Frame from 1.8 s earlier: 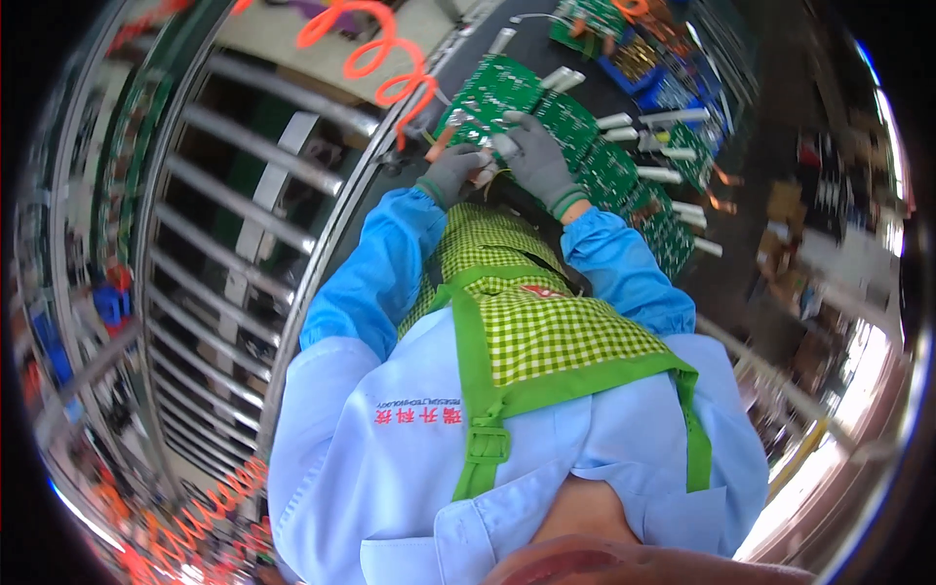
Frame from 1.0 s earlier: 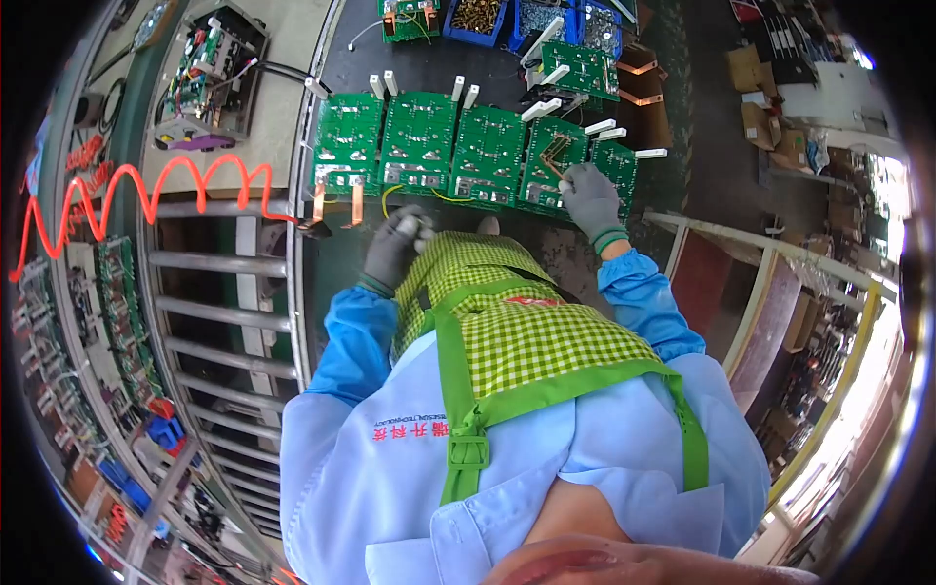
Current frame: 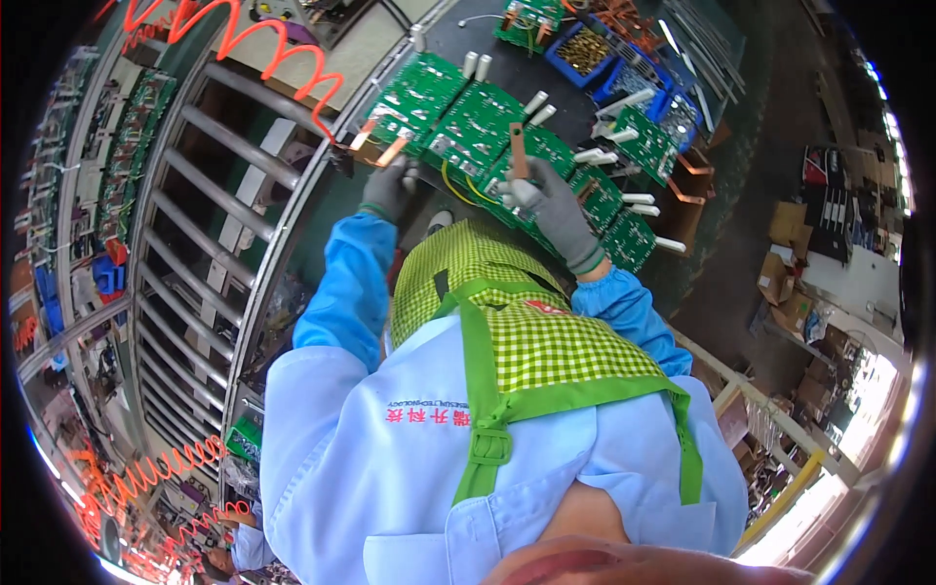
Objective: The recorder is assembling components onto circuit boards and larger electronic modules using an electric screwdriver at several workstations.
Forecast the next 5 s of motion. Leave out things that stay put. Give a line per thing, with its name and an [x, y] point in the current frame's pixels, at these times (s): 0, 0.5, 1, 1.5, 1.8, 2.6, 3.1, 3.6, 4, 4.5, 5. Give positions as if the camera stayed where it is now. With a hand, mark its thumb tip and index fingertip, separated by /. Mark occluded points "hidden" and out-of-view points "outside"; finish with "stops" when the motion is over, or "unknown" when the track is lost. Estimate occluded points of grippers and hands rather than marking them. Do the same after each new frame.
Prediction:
bent copper strip: [518, 152] [494, 138] [457, 161] [448, 159] [437, 162] [399, 193] [394, 194] [407, 190] [409, 186] [422, 175] [432, 175]
left hand: [404, 158]/[412, 157] [441, 154]/[448, 158] [436, 156]/[450, 160] [440, 154]/[455, 157] [442, 155]/[452, 163] [415, 165]/[419, 173] [408, 170]/[413, 176] [415, 168]/[421, 174] [422, 166]/[429, 173] [432, 162]/[436, 170] [441, 158]/[447, 163]
right hand: [522, 181]/[515, 170] [481, 166]/[481, 159] [456, 177]/[447, 161] [454, 185]/[440, 166] [452, 189]/[445, 167] [689, 146]/[683, 137] [682, 134]/[684, 125] [642, 112]/[632, 100] [638, 112]/[633, 106] [566, 94]/[562, 81] [448, 144]/[448, 137]

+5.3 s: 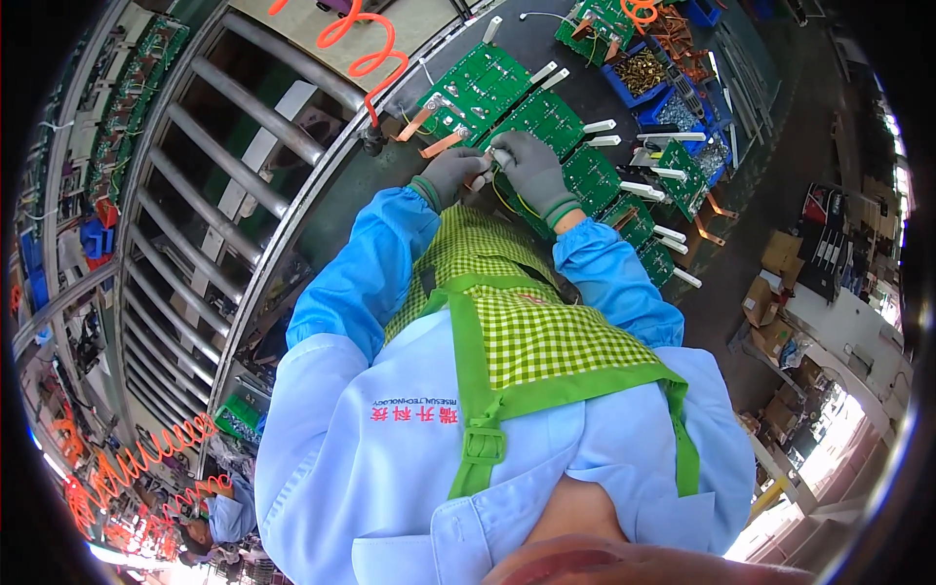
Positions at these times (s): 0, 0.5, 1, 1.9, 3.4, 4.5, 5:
bent copper strip: hidden hidden hidden hidden [625, 227] [591, 200] [573, 193]
left hand: [487, 159]/[491, 162] [490, 159]/[495, 162] [494, 163]/[498, 166] [491, 163]/[498, 162] [536, 234]/[539, 244] [513, 179]/[516, 185] [510, 180]/[517, 182]
right hand: [500, 154]/[500, 147] [501, 158]/[500, 152] [498, 154]/[503, 148] [503, 165]/[510, 145] [628, 255]/[632, 249] [576, 228]/[572, 217] [557, 223]/[557, 210]

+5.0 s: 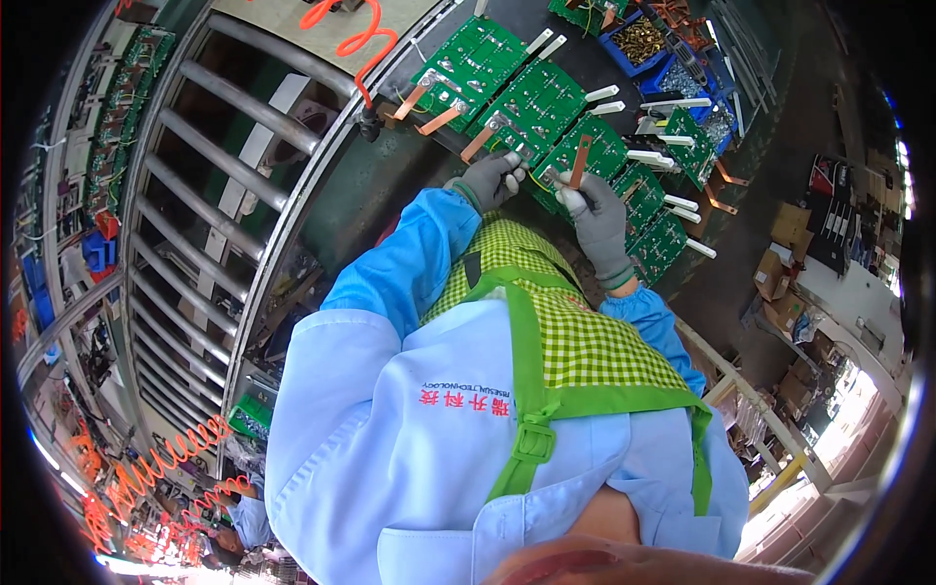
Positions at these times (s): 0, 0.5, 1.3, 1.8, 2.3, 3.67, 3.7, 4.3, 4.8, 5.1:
bent copper strip: [579, 162] [529, 169] [501, 180] [482, 189] [479, 190] [507, 173] [509, 172] [515, 175] stops
left hand: [512, 155]/[519, 157] [510, 157]/[523, 159] [514, 158]/[513, 166] [495, 165]/[497, 171] [485, 168]/[487, 175] [515, 159]/[516, 164] [516, 158]/[518, 163] [525, 155]/[525, 166] stops
right hand: [564, 193]/[564, 180] [531, 193]/[531, 177] [748, 160]/[751, 150] [716, 138]/[708, 127] [709, 123]/[703, 114] [558, 146]/[558, 136] [545, 149]/[546, 139] [537, 148]/[537, 139] [533, 156]/[534, 148] [535, 156]/[536, 151]

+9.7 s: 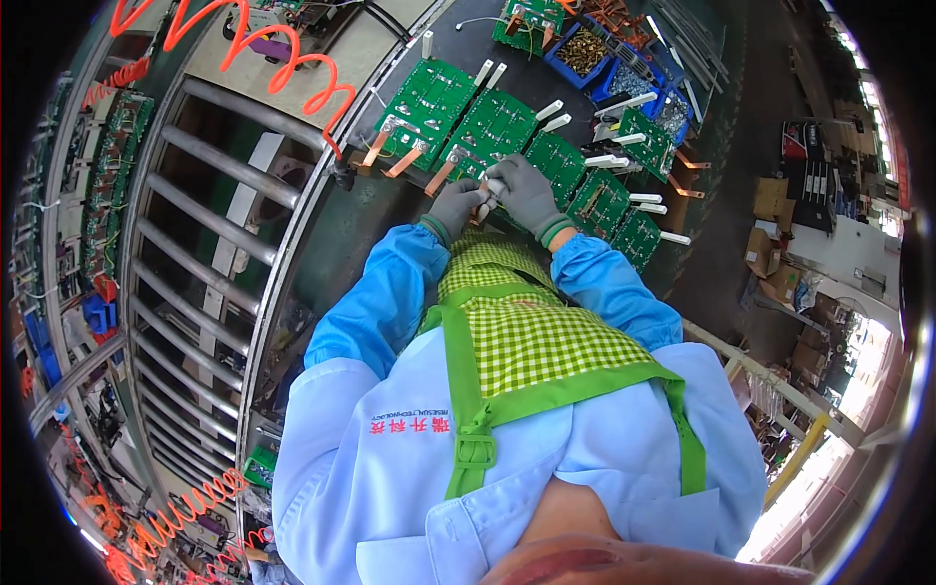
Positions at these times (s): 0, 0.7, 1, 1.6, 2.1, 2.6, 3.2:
bent copper strip: [483, 206] [482, 203] [483, 201] [485, 200] [486, 200] [485, 199] [452, 197]
left hand: [484, 192]/[490, 191] [481, 190]/[489, 188] [484, 189]/[490, 189] [484, 191]/[492, 187] [484, 191]/[490, 188] [479, 190]/[485, 186] [451, 235]/[459, 230]
right hand: [493, 184]/[492, 177] [487, 184]/[496, 175] [490, 183]/[489, 176] [483, 180]/[500, 175] [491, 184]/[499, 177] [486, 181]/[495, 173] [665, 179]/[668, 174]

